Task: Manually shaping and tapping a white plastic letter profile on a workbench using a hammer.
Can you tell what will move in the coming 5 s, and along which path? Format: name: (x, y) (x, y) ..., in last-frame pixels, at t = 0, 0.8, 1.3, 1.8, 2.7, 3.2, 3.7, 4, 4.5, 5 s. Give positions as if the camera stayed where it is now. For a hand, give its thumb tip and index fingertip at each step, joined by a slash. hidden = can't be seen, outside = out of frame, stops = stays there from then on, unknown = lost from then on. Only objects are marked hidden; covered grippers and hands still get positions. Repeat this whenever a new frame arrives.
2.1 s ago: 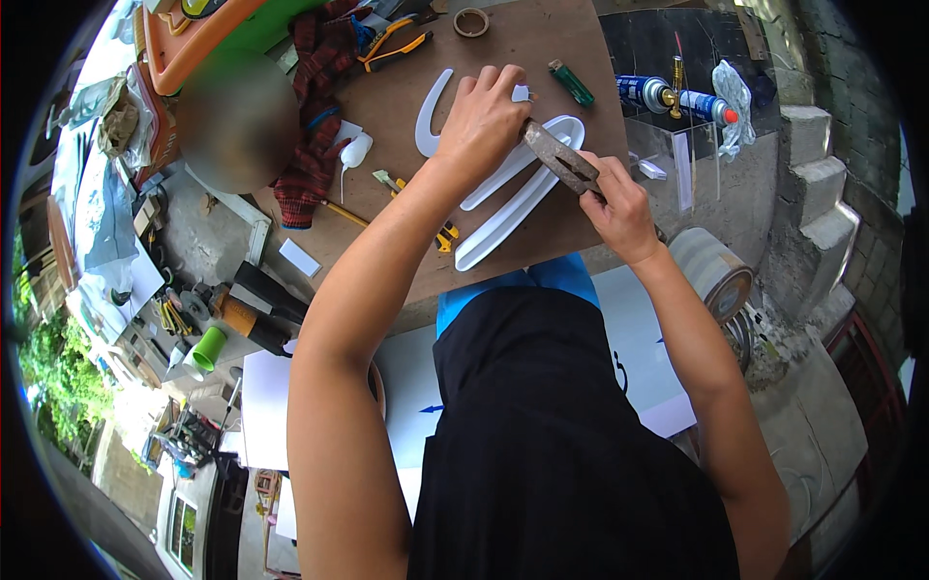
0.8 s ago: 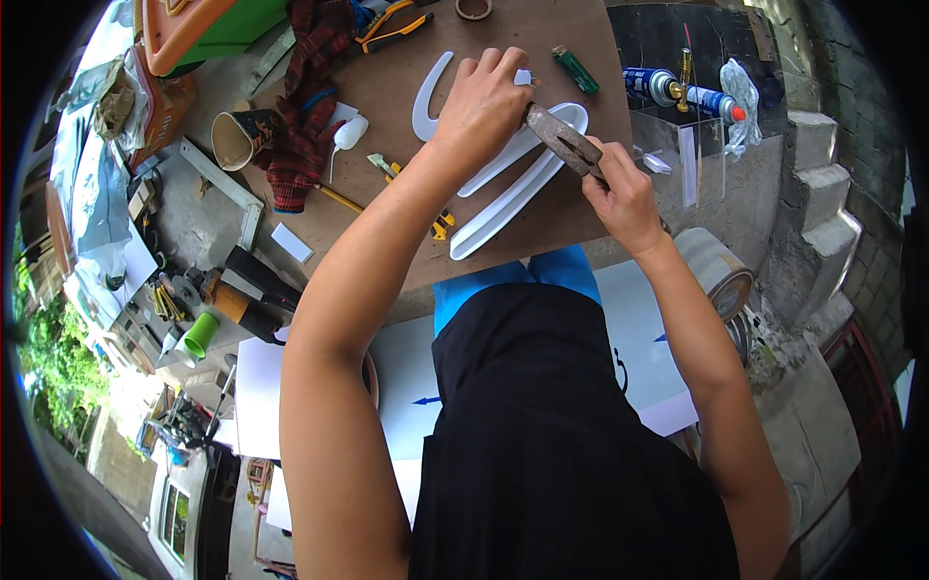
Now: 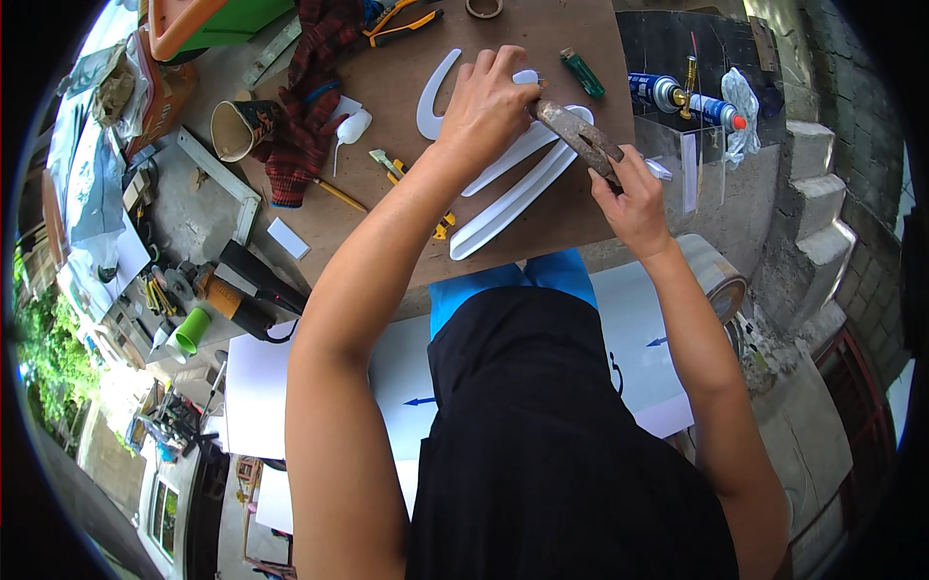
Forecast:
rusty claw hammer: (597, 154) (586, 149) (587, 154) (591, 153) (644, 175) (639, 180) (646, 183) (644, 184) (644, 186) (647, 192)
left hand: (522, 117)/(534, 96) (523, 109)/(535, 95) (523, 108)/(534, 97) (526, 110)/(539, 96) (520, 117)/(531, 99) (515, 118)/(529, 97) (480, 165)/(472, 139) (477, 156)/(474, 146) (481, 152)/(476, 147) (440, 174)/(435, 164)
right hand: (601, 175)/(599, 141) (598, 168)/(590, 132) (599, 172)/(591, 135) (600, 173)/(594, 134) (632, 196)/(646, 163) (627, 204)/(638, 186) (630, 211)/(647, 176) (630, 212)/(645, 179) stops

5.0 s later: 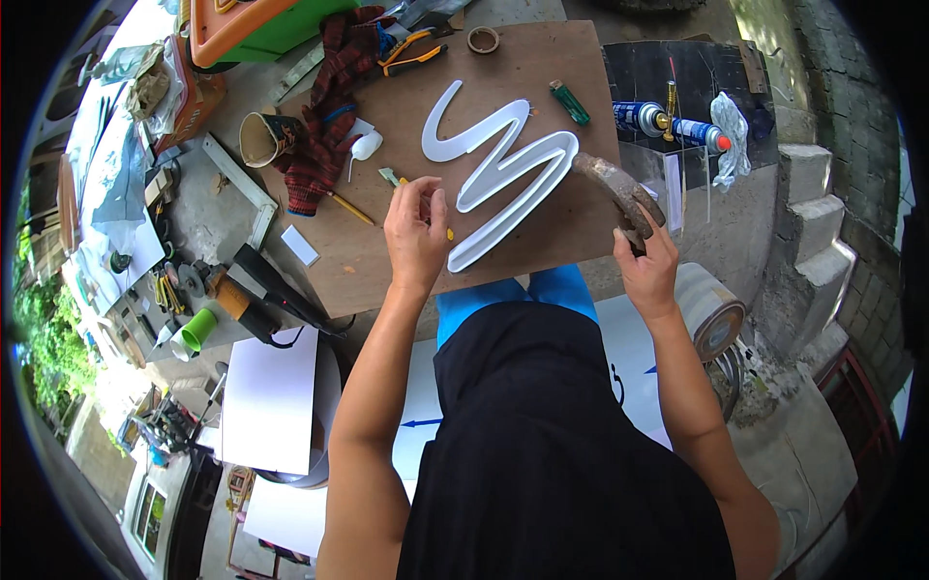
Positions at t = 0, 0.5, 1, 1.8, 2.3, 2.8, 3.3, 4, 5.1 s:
rusty claw hammer: (631, 209) (627, 205) (632, 205) (632, 210) (635, 202) (636, 211) (628, 226) (620, 231) (609, 230)
left hand: (442, 193)/(438, 184) (364, 232)/(357, 223) (326, 244)/(319, 241) (286, 199)/(279, 199) (301, 224)/(292, 219) (472, 188)/(471, 179) (493, 163)/(502, 156) (494, 156)/(506, 152) (422, 231)/(412, 221)
right hand: (619, 231)/(630, 201) (618, 226)/(626, 193) (624, 226)/(633, 192) (621, 234)/(631, 201) (620, 235)/(629, 202) (619, 240)/(628, 211) (613, 250)/(622, 223) (605, 252)/(611, 234) (591, 245)/(597, 229)

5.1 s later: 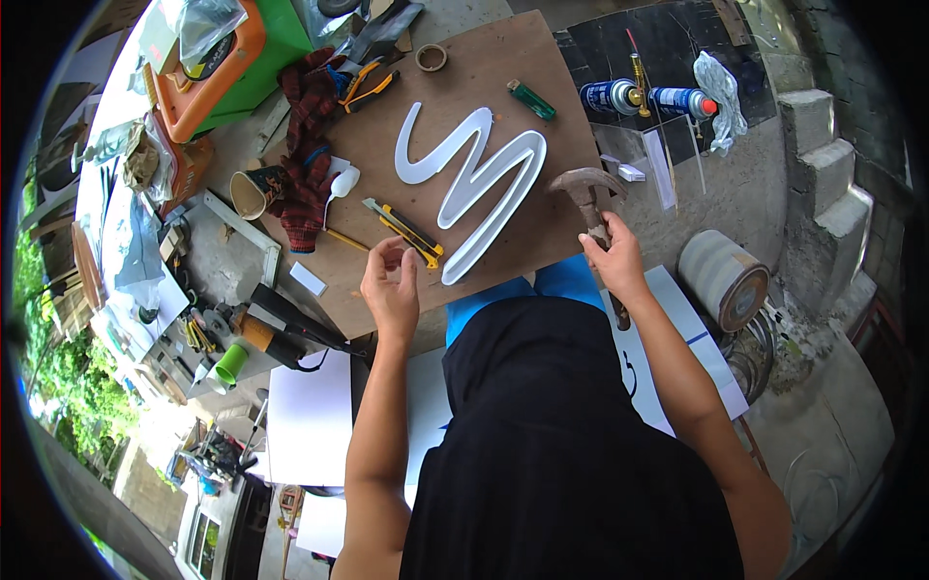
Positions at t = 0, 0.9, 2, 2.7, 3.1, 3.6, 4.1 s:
rusty claw hammer: (594, 220) (595, 232) (585, 247) stops
left hand: (411, 251)/(401, 243) (373, 286)/(355, 282) (450, 342)/(444, 335) (406, 332)/(403, 325) (409, 344)/(407, 338) (403, 335)/(402, 329) (380, 309)/(376, 300)
right hand: (582, 236)/(589, 217) (580, 206)/(596, 184) (569, 191)/(587, 166) (584, 195)/(603, 170) (588, 200)/(607, 176) (593, 204)/(612, 179) (594, 207)/(612, 181)

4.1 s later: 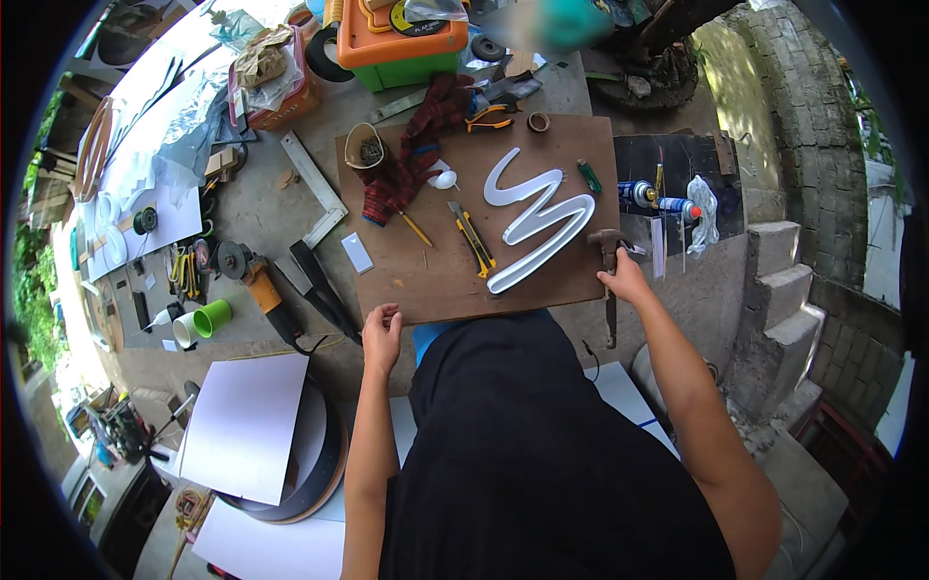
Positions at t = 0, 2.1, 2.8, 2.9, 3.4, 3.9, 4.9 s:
short yellow pencil: (417, 229) (402, 218) (574, 199) (566, 200) (556, 205) stops
left hand: (397, 314)/(393, 306) (388, 349)/(387, 343) (487, 272)/(495, 244) (496, 262)/(507, 230) (505, 262)/(507, 234) stops
right hand: (598, 275)/(615, 258) (418, 234)/(416, 225) (571, 203)/(574, 197) (562, 205)/(564, 200) (556, 209)/(556, 203) (554, 211)/(551, 205) (551, 212)/(548, 208)

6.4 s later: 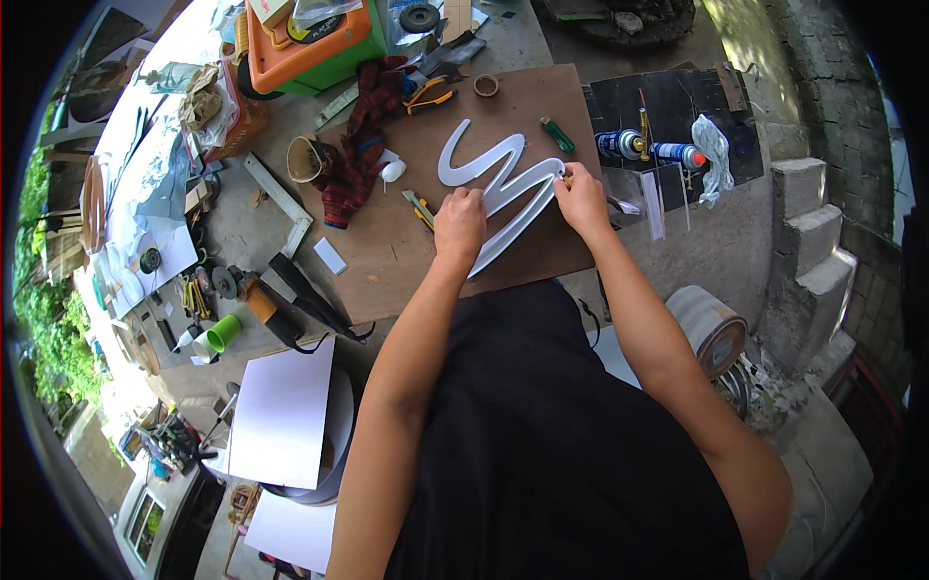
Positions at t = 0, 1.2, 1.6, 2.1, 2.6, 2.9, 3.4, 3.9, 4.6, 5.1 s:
rusty claw hammer: (614, 220) (614, 220) (614, 220) (593, 225) (557, 220) (555, 218) (565, 219) (601, 222) (589, 228) (569, 241)
white plastic letter profile: (505, 188) (382, 311) (379, 289) (365, 287) stops
short yellow pencil: (565, 174) (522, 227) (524, 212) (531, 227) stops
left hand: (481, 203)/(480, 196) (361, 333)/(359, 321) (362, 308)/(357, 300) (388, 246)/(379, 248) (376, 249)/(364, 249) (376, 240)/(364, 239) (373, 228)/(362, 225) (397, 245)/(389, 245) (450, 232)/(441, 215) (495, 190)/(490, 187)
right hand: (555, 178)/(564, 171) (529, 235)/(520, 218) (534, 217)/(530, 196) (583, 247)/(596, 235) (566, 243)/(583, 231) (570, 245)/(586, 234) (580, 247)/(592, 240) (593, 247)/(607, 234) (585, 252)/(599, 243) (575, 263)/(586, 249)

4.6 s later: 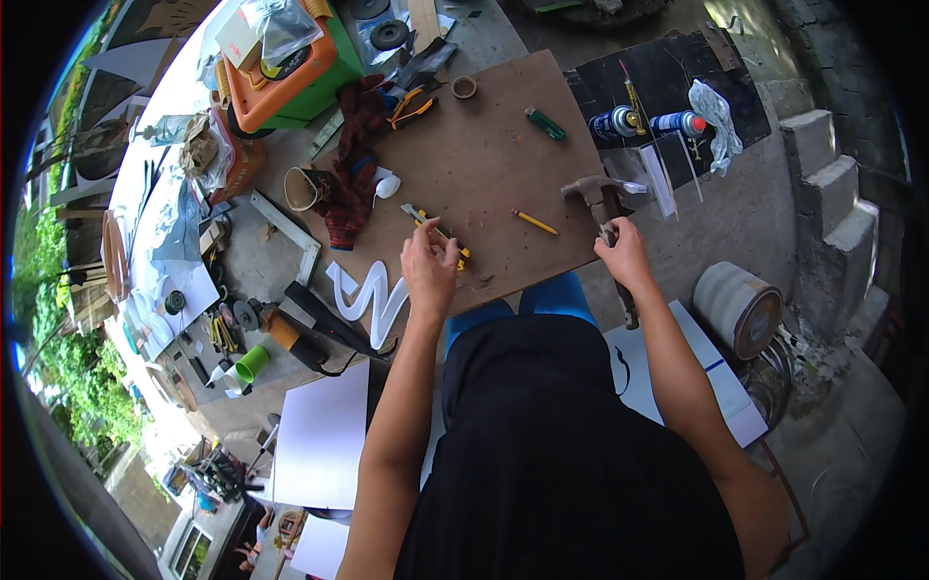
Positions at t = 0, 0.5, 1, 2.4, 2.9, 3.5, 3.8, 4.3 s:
rusty claw hammer: (602, 216) (588, 224) (576, 221) (532, 206) (553, 202) (536, 208) (575, 210) (583, 238)
white plastic letter profile: (370, 300) (370, 300) (370, 300) (370, 300) (370, 300) (370, 300) (370, 300) (391, 305)
left hand: (453, 240)/(441, 225) (494, 191)/(488, 189) (492, 191)/(488, 188) (503, 189)/(499, 183) (509, 185)/(503, 183) (506, 188)/(502, 183) (503, 194)/(491, 177) (381, 332)/(364, 329)
right hand: (598, 240)/(611, 228) (587, 252)/(597, 237) (577, 250)/(585, 233) (560, 231)/(544, 189) (570, 228)/(560, 188) (562, 229)/(544, 191) (573, 237)/(573, 202) (590, 259)/(597, 239)

